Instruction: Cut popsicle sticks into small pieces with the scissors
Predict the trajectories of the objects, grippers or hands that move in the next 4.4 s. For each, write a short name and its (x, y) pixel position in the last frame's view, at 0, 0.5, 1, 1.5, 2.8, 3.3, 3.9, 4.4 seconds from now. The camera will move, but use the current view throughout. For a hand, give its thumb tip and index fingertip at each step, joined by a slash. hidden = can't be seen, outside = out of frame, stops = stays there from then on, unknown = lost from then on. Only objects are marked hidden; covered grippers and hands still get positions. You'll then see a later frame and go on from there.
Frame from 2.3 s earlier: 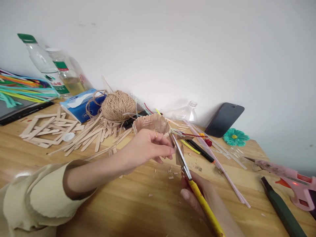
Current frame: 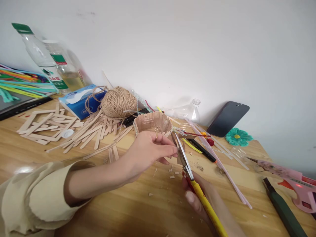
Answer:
scissors with red and yellow handles: (194, 184) (195, 186) (191, 196) (201, 207) (209, 202) (227, 185) stops
small popsicle stick piece: (178, 149) (176, 150) (173, 157) (165, 166) (151, 171) (153, 172) (181, 169) (181, 171)
left hand: (179, 149)/(177, 152) (177, 149)/(175, 149) (175, 157)/(173, 156) (166, 165)/(164, 167) (152, 173)/(148, 172) (156, 175)/(154, 173) (178, 170)/(178, 169) (177, 175)/(181, 174)
right hand: (186, 192)/(185, 193) (187, 193)/(184, 195) (173, 200)/(183, 201) (184, 211)/(189, 208) (210, 195)/(211, 182) (156, 194)/(151, 201) (188, 171)/(184, 170) (186, 179)/(180, 178)

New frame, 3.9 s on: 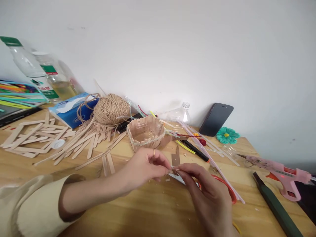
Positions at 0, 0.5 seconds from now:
right hand: (181, 171)/(177, 171) (179, 179)/(172, 178)

